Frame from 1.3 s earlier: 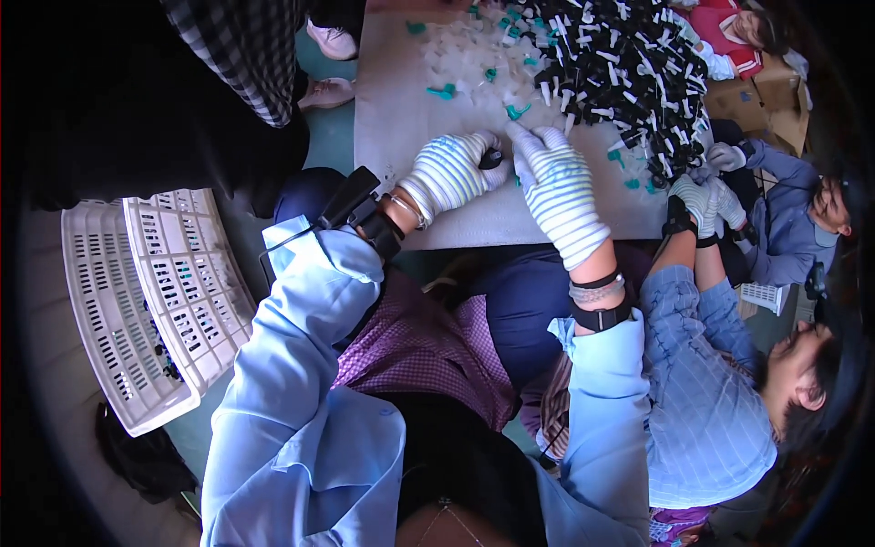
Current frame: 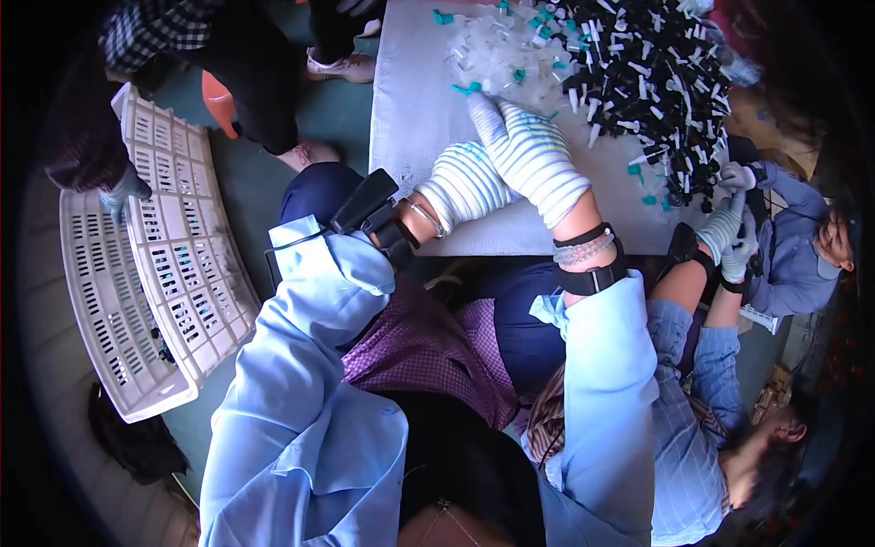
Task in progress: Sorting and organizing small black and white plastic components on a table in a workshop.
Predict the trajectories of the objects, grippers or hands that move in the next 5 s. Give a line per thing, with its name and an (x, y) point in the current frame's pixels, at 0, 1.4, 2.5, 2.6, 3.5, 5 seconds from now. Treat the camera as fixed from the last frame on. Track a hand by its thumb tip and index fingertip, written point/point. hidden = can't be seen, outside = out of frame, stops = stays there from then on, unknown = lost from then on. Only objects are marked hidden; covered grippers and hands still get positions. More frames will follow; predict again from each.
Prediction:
black plastic pump part: hidden hidden (468, 178) (473, 177) (520, 169) hidden
teal plastic nozzle cap: hidden (506, 150) hidden hidden (540, 162) hidden
left hand: (523, 184)/(512, 169) (116, 285)/(116, 286) (508, 139)/(501, 115) (516, 135)/(507, 123) (533, 181)/(511, 166) (600, 165)/(598, 151)
right hand: (470, 106)/(486, 115) (557, 98)/(584, 90) (484, 175)/(487, 154) (496, 170)/(499, 151) (544, 170)/(544, 138) (495, 107)/(500, 119)

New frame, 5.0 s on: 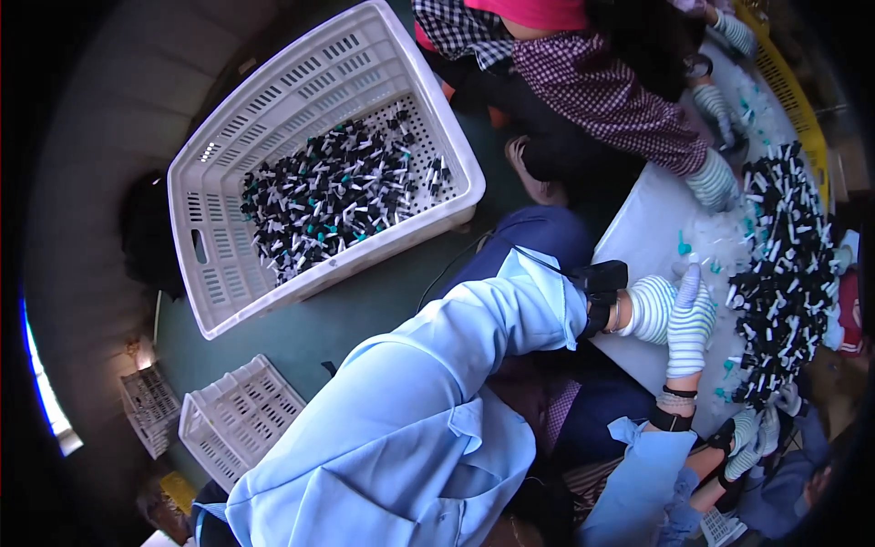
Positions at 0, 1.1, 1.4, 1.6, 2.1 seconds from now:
black plastic pump part: hidden (688, 332) (680, 311) (681, 269) hidden
teal plastic nozzle cap: hidden (699, 329) (685, 298) (664, 240) (336, 168)
left hand: (711, 351)/(716, 340) (682, 341)/(683, 324) (683, 341)/(681, 325) (682, 294)/(686, 282) (347, 156)/(346, 153)
right hand: (694, 273)/(683, 276) (757, 301)/(730, 280) (725, 350)/(718, 343) (714, 336)/(721, 329) (706, 325)/(707, 321)

